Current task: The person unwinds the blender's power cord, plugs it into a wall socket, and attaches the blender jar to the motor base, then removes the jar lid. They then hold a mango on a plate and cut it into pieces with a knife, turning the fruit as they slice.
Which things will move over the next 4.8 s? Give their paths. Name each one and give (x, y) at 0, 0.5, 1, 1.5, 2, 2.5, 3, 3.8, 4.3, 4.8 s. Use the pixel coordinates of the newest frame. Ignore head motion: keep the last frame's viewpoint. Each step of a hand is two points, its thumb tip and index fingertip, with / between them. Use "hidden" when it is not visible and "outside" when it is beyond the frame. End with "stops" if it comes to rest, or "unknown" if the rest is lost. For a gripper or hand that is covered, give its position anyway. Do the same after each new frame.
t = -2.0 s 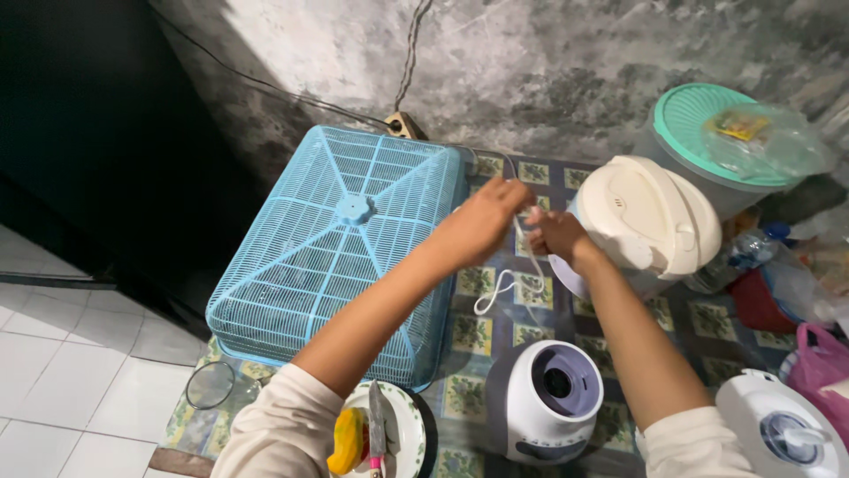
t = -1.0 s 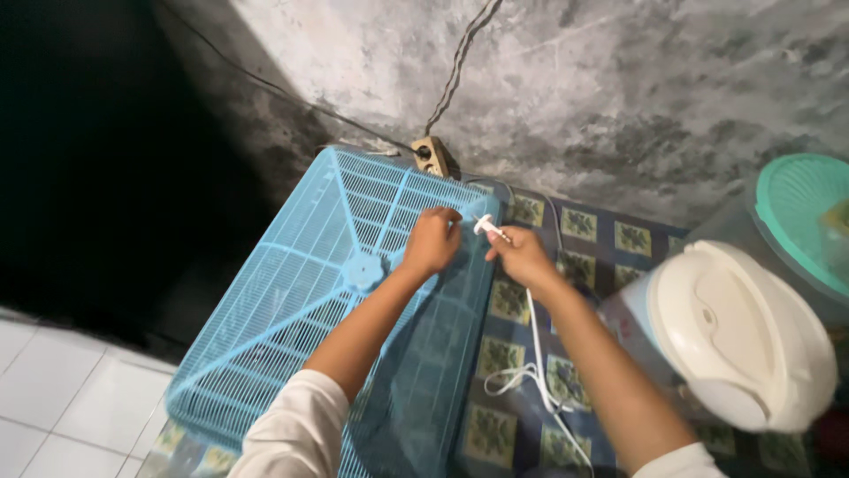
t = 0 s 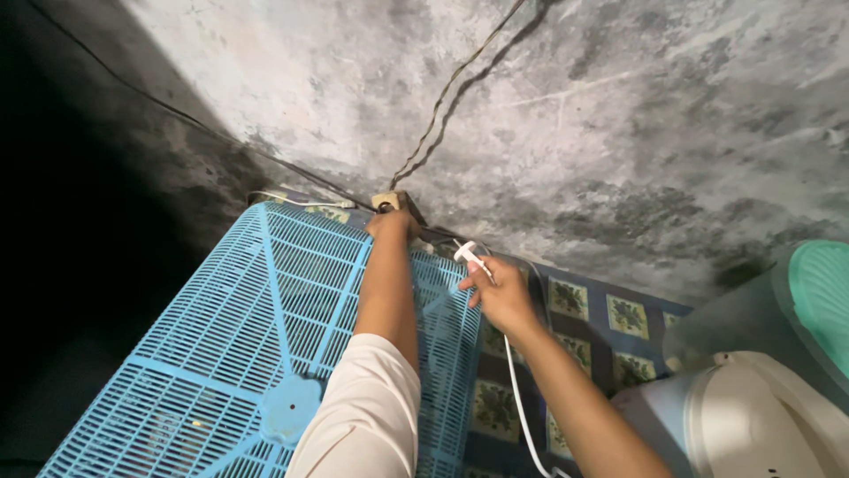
white power cord with plug: (467, 252) (459, 237) (459, 199) (458, 206) (456, 211) (431, 220) (428, 215) stops
beige power strip: (394, 210) (403, 194) (433, 194) (431, 200) (424, 205) (424, 205) (425, 201) stops
left hand: (417, 230)/(393, 203) (425, 208)/(429, 203) (454, 205)/(409, 200) (454, 212)/(445, 212) (442, 199)/(434, 204) (437, 198)/(434, 200) (439, 196)/(426, 199) (437, 188)/(431, 198) (436, 188)/(423, 196) (436, 188)/(419, 194)
right hand: (470, 264)/(464, 264) (468, 247)/(464, 245) (466, 205)/(461, 209) (463, 213)/(459, 220) (467, 218)/(471, 217) (444, 225)/(451, 213) (440, 216)/(449, 207) (449, 212)/(458, 200) stops

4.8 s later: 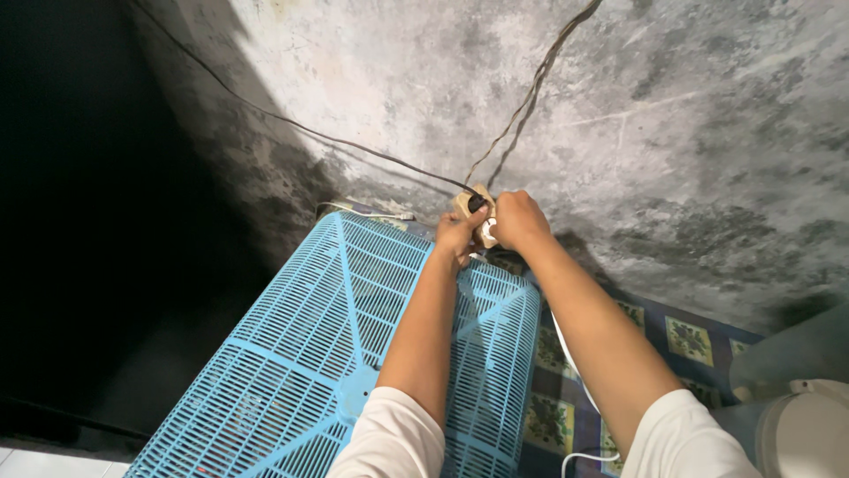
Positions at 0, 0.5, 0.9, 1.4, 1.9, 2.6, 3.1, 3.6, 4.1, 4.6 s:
white power cord with plug: (490, 228) (488, 238) (480, 240) (480, 253) (470, 291) (588, 393) stops
beige power strip: (480, 215) (478, 210) (470, 218) (476, 240) (555, 328) stops
left hand: (484, 208)/(467, 213) (488, 213)/(468, 208) (483, 220)/(485, 222) (474, 252)/(473, 245) (476, 364)/(468, 355) outside outside outside outside outside
right hand: (496, 230)/(505, 217) (484, 219)/(495, 216) (479, 234)/(490, 228) (471, 264)/(475, 257) (514, 366)/(519, 331) outside outside outside outside outside

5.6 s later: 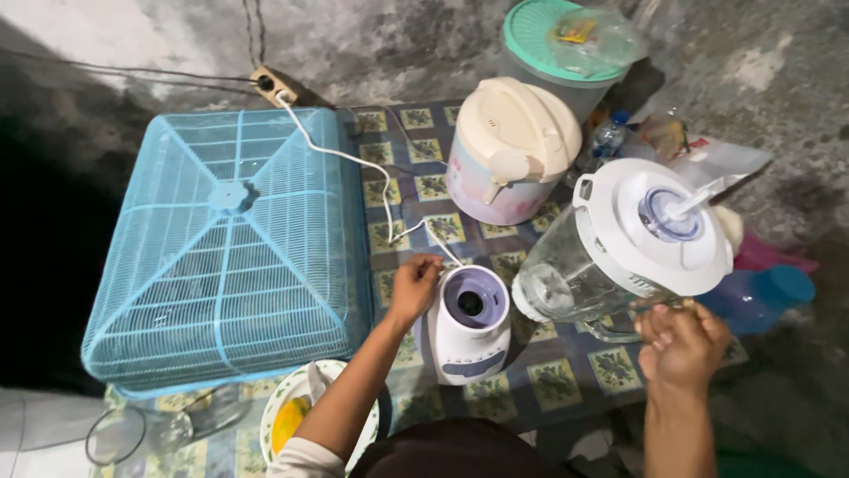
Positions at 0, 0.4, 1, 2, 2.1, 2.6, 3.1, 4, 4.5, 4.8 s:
white and purple blender base: (471, 324) (470, 337) (468, 341) (468, 339) (468, 340) (470, 340) stops
glass blender jar: (584, 266) (517, 264) (499, 269) (492, 273) (492, 274) (493, 274) (492, 275) (492, 276) (496, 274) (496, 269)
white blender lid: (658, 226) (578, 205) (538, 214) (518, 221) (518, 219) (518, 212) (518, 218) (517, 221) (519, 215) (522, 211)
left hand: (437, 264)/(441, 261) (440, 265)/(448, 265) (444, 270)/(455, 268) (437, 272)/(449, 268) (437, 271)/(450, 270) (436, 271)/(450, 276) (435, 276)/(443, 281) (439, 281)/(452, 237) (432, 233)/(463, 229) (435, 220)/(470, 217)
right hand: (669, 309)/(671, 328) (602, 291)/(606, 307) (578, 288)/(585, 304) (583, 258)/(573, 261) (583, 252)/(574, 257) (585, 241)/(568, 236) (581, 219)/(551, 194) (585, 235)/(565, 224) (584, 264)/(579, 269) (575, 278)/(575, 282)

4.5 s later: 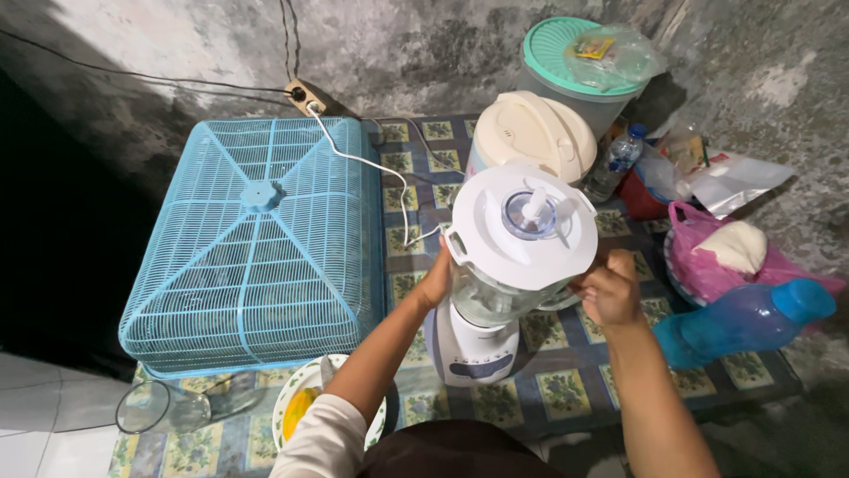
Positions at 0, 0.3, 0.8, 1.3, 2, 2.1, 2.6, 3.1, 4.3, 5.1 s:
glass blender jar: (500, 280) (497, 274) (506, 270) (481, 285) (486, 292) (485, 295) (484, 295) (485, 301) (493, 293) (492, 298)
left hand: (441, 238)/(472, 237) (445, 226)/(480, 225) (491, 344)/(450, 269) (485, 340)/(452, 264) (473, 344)/(451, 263) (471, 344)/(452, 264) (475, 343)/(459, 266) (480, 344)/(464, 269) (487, 339)/(468, 274) (490, 341)/(444, 266)
right hand: (586, 272)/(581, 277) (575, 285)/(575, 289) (584, 273)/(584, 293) (583, 266)/(564, 257) (576, 204)/(549, 202) (585, 213)/(545, 207) (599, 234)/(572, 240) (591, 251)/(548, 240) (573, 259)/(574, 258) (596, 233)/(576, 243)

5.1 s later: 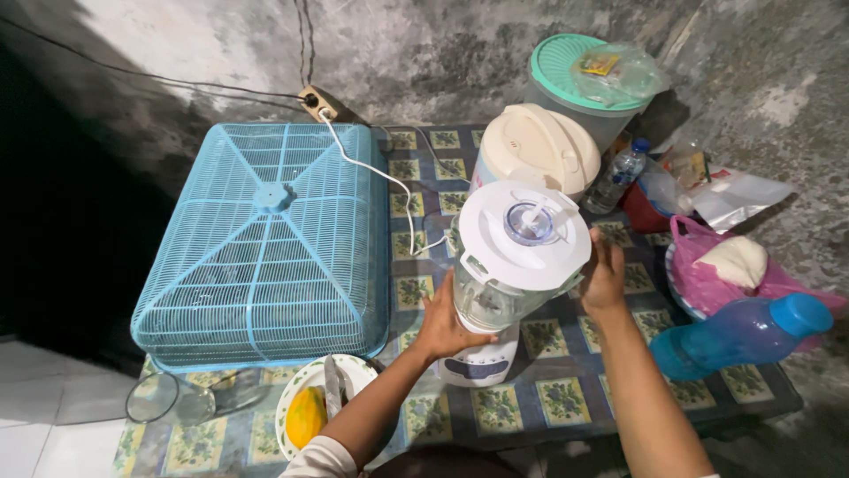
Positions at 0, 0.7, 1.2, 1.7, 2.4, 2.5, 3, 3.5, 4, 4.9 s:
glass blender jar: (500, 287) (492, 310) stops
white blender lid: (524, 234) (522, 229) (519, 228) (530, 217) (542, 186) (555, 173) (673, 116) (749, 193) (611, 336) (576, 353)
left hand: (493, 340)/(449, 266) (492, 299)/(439, 225) (487, 288)/(470, 232) (498, 263)/(482, 213) (524, 191)/(507, 134) (540, 177)/(519, 116) (749, 50)/outside outside (566, 341)/(569, 338) (544, 383)/(541, 342)
right hand: (599, 236)/(579, 247) (550, 288)/(559, 166) (546, 297)/(532, 172) (559, 277)/(547, 165) (549, 268)/(601, 115) (547, 251)/(601, 119) (674, 162)/(700, 117) (827, 230)/(794, 182) (646, 358)/(631, 342) (594, 371)/(585, 357)

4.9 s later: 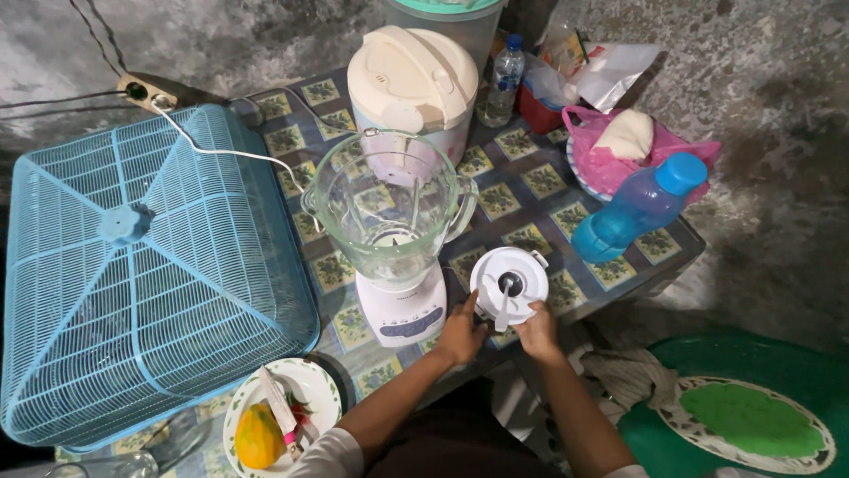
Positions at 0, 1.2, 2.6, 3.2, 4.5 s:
white blender lid: (509, 284) (510, 288) (495, 307) stops
peeled yellow mango: (259, 436) (259, 436) (270, 435) hidden (240, 426)
pink-handled knife: (281, 414) (281, 414) (288, 435) (320, 419) (279, 470)
left hand: (484, 328)/(472, 288) (432, 347)/(425, 326) (235, 473)/(210, 452) (291, 443)/(264, 422) (146, 460)/(172, 404)
right hand: (529, 297)/(519, 285) (537, 280)/(555, 273) (293, 461)/(299, 427) (327, 446)/(331, 437) outside/(296, 470)

